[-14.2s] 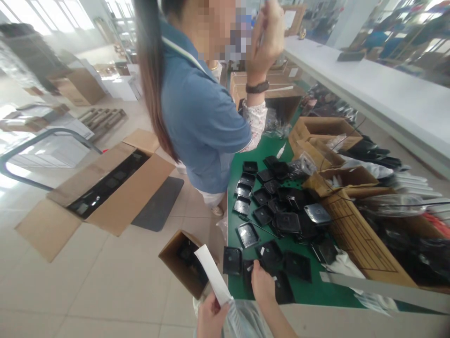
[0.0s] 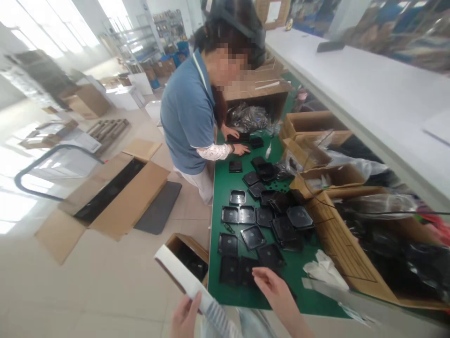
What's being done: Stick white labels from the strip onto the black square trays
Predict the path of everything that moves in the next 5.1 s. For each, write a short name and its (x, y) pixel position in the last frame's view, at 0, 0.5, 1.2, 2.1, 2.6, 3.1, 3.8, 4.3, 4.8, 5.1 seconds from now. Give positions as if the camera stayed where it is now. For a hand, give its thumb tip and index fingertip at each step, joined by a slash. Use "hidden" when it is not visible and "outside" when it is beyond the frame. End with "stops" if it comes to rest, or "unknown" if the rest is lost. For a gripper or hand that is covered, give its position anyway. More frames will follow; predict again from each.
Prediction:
white label strip: (195, 289) (192, 283) (172, 285) (179, 279) (184, 277) (179, 279) (186, 279) (183, 289) stops
small white label: hidden (215, 281) (220, 248) hidden hidden hidden hidden hidden hidden hidden
small white label: hidden hidden hidden hidden hidden hidden (189, 290) (221, 272) (227, 259) (225, 259)
left hand: (203, 294)/(205, 297) (204, 291)/(205, 286) (179, 297)/(182, 286) (185, 288)/(184, 285) (188, 285)/(189, 281) (185, 284)/(184, 285) (189, 289)/(189, 297) (187, 298)/(188, 294) unknown
right hand: (257, 282)/(253, 274) (212, 291)/(211, 289) (222, 249)/(223, 252) (184, 286)/(187, 290) (190, 282)/(192, 282) (186, 282)/(186, 295) (192, 287)/(193, 301) (225, 271)/(225, 274) (229, 265)/(228, 259) (224, 263)/(226, 266)

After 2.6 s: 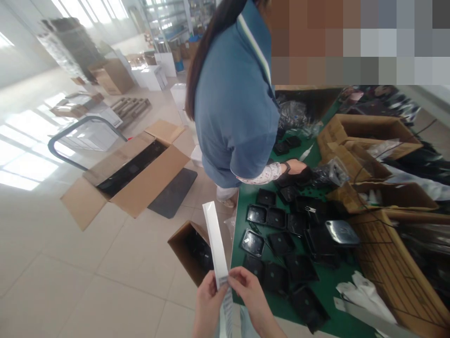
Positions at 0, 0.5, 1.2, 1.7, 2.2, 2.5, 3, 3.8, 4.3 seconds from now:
white label strip: (221, 270) (216, 272) (220, 272) (215, 281) (213, 281) (213, 281) (235, 271) (238, 277) (237, 273)
small white label: hidden hidden (224, 284) (250, 270) (254, 258) (255, 258) (253, 256) hidden hidden
left hand: (231, 282)/(228, 276) (226, 280)/(222, 280) (225, 284)/(223, 291) (221, 292)/(219, 287) unknown
right hand: (229, 277)/(228, 277) (225, 277)/(223, 290) (229, 283)/(229, 297) (254, 270)/(254, 274) (257, 265)/(256, 258) (254, 262)/(255, 266) (257, 257)/(255, 259) (258, 263)/(254, 261) (259, 246)/(255, 240)

